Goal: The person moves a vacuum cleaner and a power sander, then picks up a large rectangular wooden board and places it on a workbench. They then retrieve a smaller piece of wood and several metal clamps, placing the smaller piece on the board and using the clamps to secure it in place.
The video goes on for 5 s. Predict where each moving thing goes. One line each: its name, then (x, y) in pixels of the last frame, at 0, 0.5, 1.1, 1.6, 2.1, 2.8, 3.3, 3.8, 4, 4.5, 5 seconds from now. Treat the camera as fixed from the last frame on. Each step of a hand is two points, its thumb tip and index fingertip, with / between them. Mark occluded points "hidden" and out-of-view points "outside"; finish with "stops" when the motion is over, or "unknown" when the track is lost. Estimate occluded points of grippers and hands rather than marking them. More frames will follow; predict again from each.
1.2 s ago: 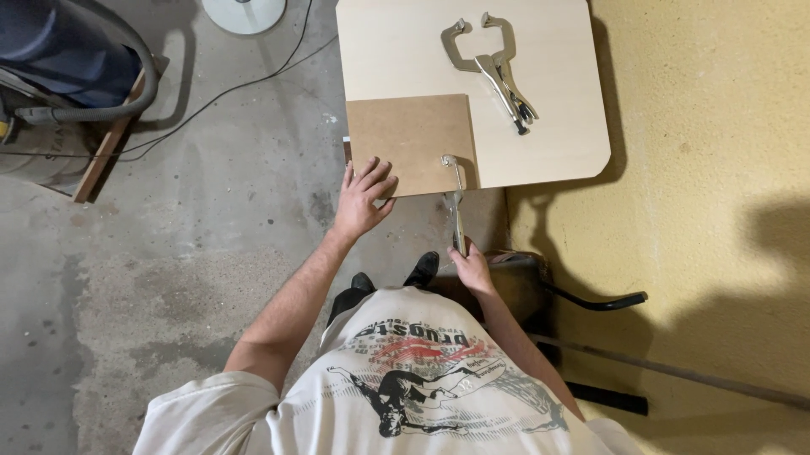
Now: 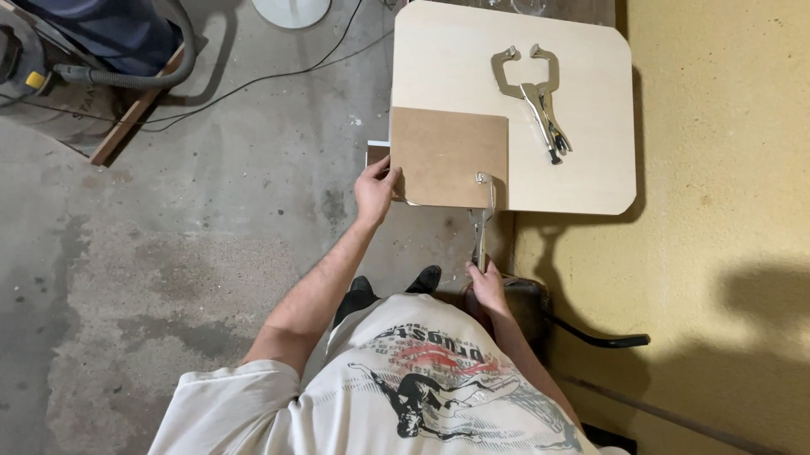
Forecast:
left hand: (399, 170)/(390, 155) (398, 169)/(388, 154) (425, 215)/(377, 164) (429, 208)/(403, 165) (424, 209)/(404, 165) (427, 208)/(405, 167) (427, 208)/(404, 166) (427, 211)/(403, 163) (432, 213)/(405, 159) (420, 208)/(406, 175) (415, 203)/(399, 174)
right hand: (468, 265)/(473, 263) (467, 265)/(472, 259) (467, 264)/(471, 259) (468, 264)/(472, 259) (467, 264)/(470, 265) (466, 264)/(470, 266) (468, 259)/(472, 272) (490, 248)/(489, 248) (493, 217)/(500, 191) (489, 211)/(491, 192) (533, 157)/(538, 139)

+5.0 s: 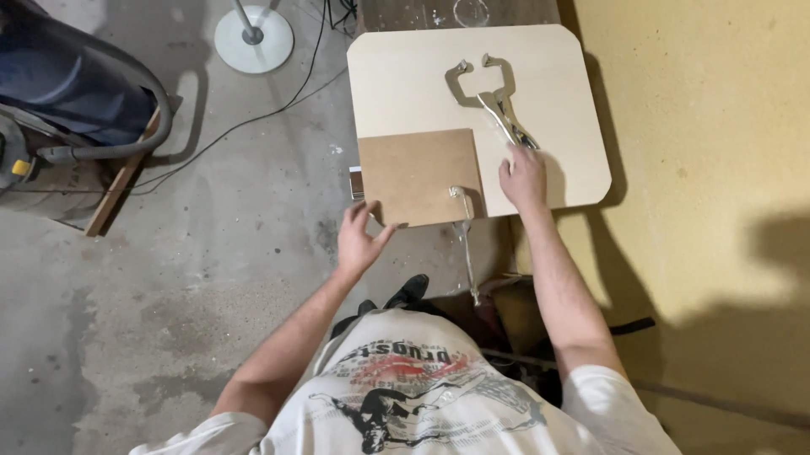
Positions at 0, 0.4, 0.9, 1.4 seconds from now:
metal locking C-clamp: (494, 107) (494, 107) (513, 105) (354, 234)
left hand: (397, 227)/(375, 202) (366, 172)/(357, 161) (348, 162)/(349, 163) (353, 166)/(371, 169)
right hand: (504, 162)/(505, 144) (504, 147)/(520, 128) (499, 173)/(516, 167) (344, 243)/(330, 250)

